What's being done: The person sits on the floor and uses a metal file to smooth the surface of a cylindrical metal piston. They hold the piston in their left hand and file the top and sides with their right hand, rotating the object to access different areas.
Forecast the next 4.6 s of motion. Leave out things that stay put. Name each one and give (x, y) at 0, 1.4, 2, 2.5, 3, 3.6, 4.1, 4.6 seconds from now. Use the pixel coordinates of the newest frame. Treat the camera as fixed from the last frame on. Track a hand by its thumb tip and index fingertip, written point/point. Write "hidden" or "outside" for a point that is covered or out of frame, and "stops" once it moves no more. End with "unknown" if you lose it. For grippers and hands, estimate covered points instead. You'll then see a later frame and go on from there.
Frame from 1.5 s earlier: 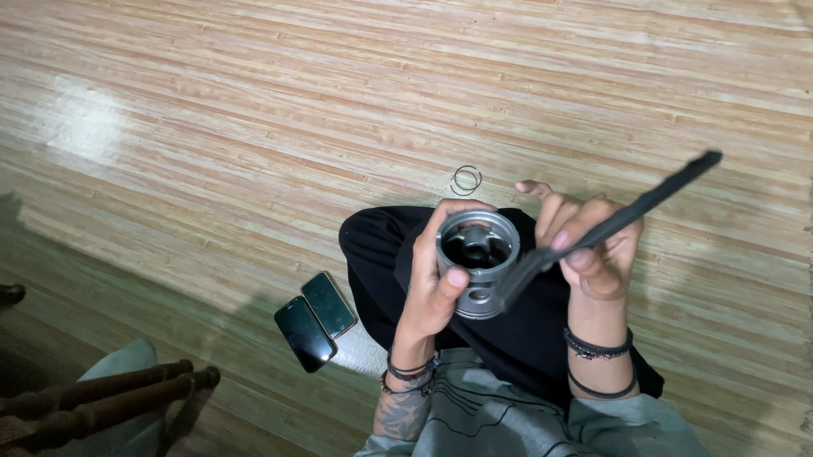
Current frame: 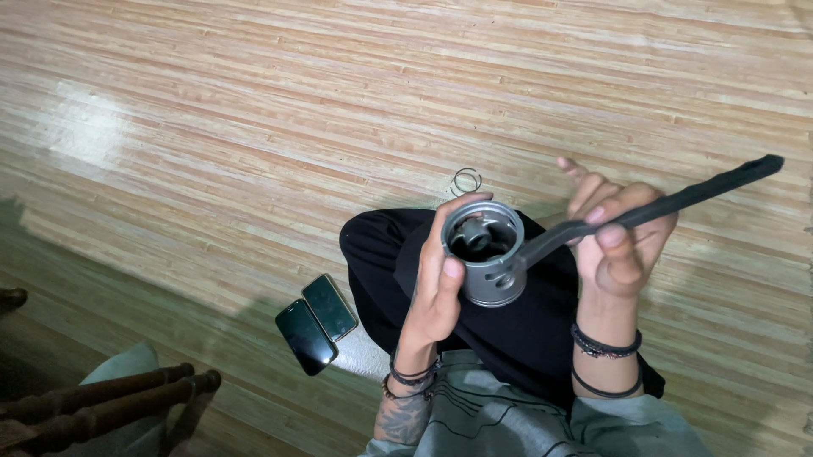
long black angled filing tool: (639, 215) (634, 240) (651, 245) (668, 229) (660, 242) (644, 233) (652, 228) (658, 228)
left hand: (453, 262)/(484, 200) (478, 280)/(478, 200) (477, 276)/(477, 199) (479, 274)/(476, 197) (476, 271)/(476, 197) (469, 274)/(490, 206) (470, 275)/(495, 210) (475, 280)/(498, 212)
right hand: (603, 231)/(592, 223) (570, 274)/(559, 263) (582, 273)/(571, 261) (622, 241)/(613, 231) (589, 270)/(578, 256) (594, 263)/(584, 253) (606, 258)/(594, 248) (611, 263)/(592, 251)

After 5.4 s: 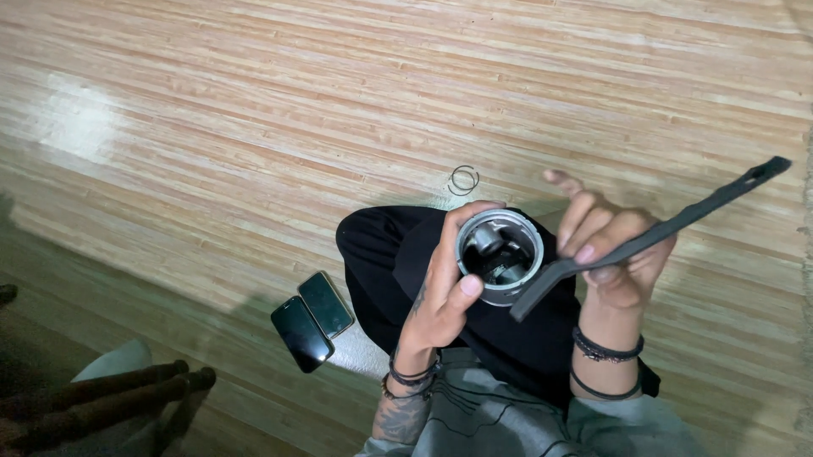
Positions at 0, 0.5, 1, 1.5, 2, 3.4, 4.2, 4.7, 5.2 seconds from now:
gray metal piston: (499, 256) (503, 249) (501, 251) (501, 252) (502, 254) (500, 274) (476, 257) (524, 231) (530, 225)
long black angled filing tool: (650, 236) (672, 230) (659, 246) (683, 227) (670, 241) (621, 242) (683, 227) (635, 209) (639, 234)
left hand: (475, 277)/(495, 210) (492, 284)/(488, 204) (495, 294)/(482, 206) (490, 290)/(494, 207) (487, 293)/(496, 209) (466, 250)/(515, 205) (421, 270)/(462, 190) (492, 282)/(471, 193) (482, 247)/(484, 243)
right hand: (593, 271)/(582, 259) (609, 259)/(598, 249) (591, 280)/(579, 269) (628, 250)/(614, 235) (605, 278)/(589, 263) (536, 286)/(532, 238) (620, 255)/(580, 212) (541, 270)/(564, 188) (540, 255)/(581, 188)

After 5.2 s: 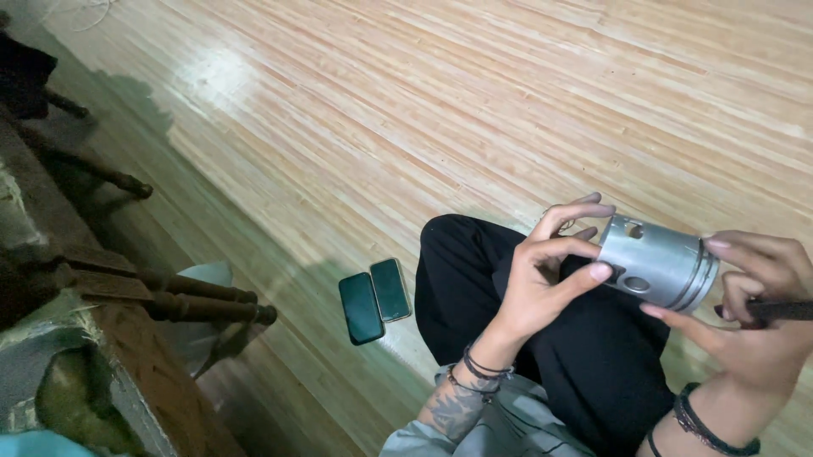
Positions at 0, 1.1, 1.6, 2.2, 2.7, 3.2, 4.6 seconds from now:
gray metal piston: (656, 264) (611, 246) (574, 213) (578, 234) (592, 242) (604, 249) (588, 253)
long black angled filing tool: (775, 310) (779, 295) (784, 257) (679, 258) (683, 280) (715, 266) (696, 276)
left hand: (607, 267)/(608, 264) (611, 231)/(629, 188) (544, 193)/(596, 179) (557, 218)/(596, 186) (590, 241)/(605, 199) (584, 226)/(612, 193) (602, 254)/(597, 206)
right hand: (646, 300)/(719, 246) (805, 255)/(757, 262) (740, 270)/(748, 212) (673, 271)/(695, 239) (638, 278)/(653, 270) (663, 262)/(680, 259) (653, 272)/(672, 269)

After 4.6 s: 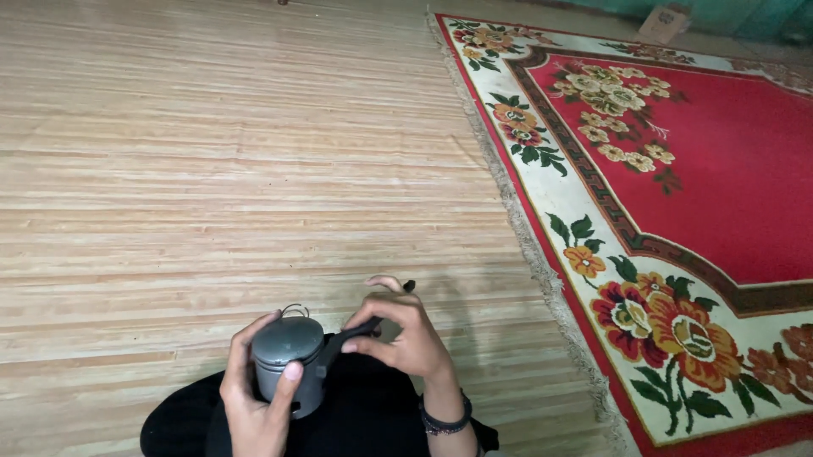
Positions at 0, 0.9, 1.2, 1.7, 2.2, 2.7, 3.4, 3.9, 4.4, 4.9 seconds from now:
gray metal piston: (290, 364) (296, 371) (305, 368) (306, 363) (317, 365) (318, 369) (315, 370) (320, 374) stops
long black angled filing tool: (366, 329) (414, 301) (445, 308) (413, 302) (406, 313) (414, 311) (415, 308) (416, 296) (408, 299) (410, 313)
left hand: (298, 360)/(275, 319) (339, 392)/(280, 341) (351, 395)/(289, 332) (354, 387)/(292, 328) (359, 386)/(311, 334) (360, 394)/(311, 335) (359, 394)/(308, 336) (362, 399)/(311, 340) (361, 397)/(311, 342) (363, 396)/(318, 337)
right hand: (339, 346)/(351, 334) (423, 299)/(410, 291) (442, 325)/(407, 299) (401, 316)/(385, 315) (394, 323)/(374, 332) (405, 321)/(392, 331) (408, 316)/(391, 328) (406, 303)/(389, 313) (400, 305)/(381, 319) (396, 324)/(377, 336)

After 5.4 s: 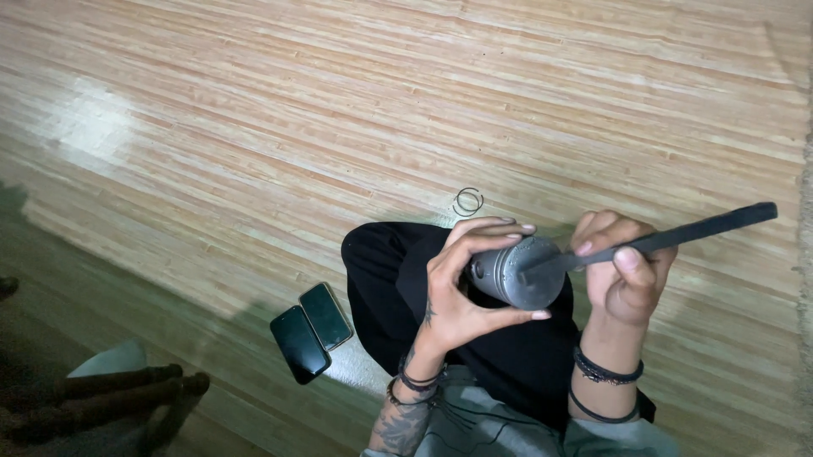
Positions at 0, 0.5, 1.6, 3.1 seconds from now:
long black angled filing tool: (639, 245) (652, 237) (644, 259) (650, 231)
left hand: (553, 316)/(517, 243) (550, 316)/(514, 250) (553, 317)/(515, 245) (531, 312)/(514, 218)
right hand: (620, 249)/(586, 256) (621, 235)/(589, 242) (604, 259)/(576, 255) (645, 225)/(654, 219)

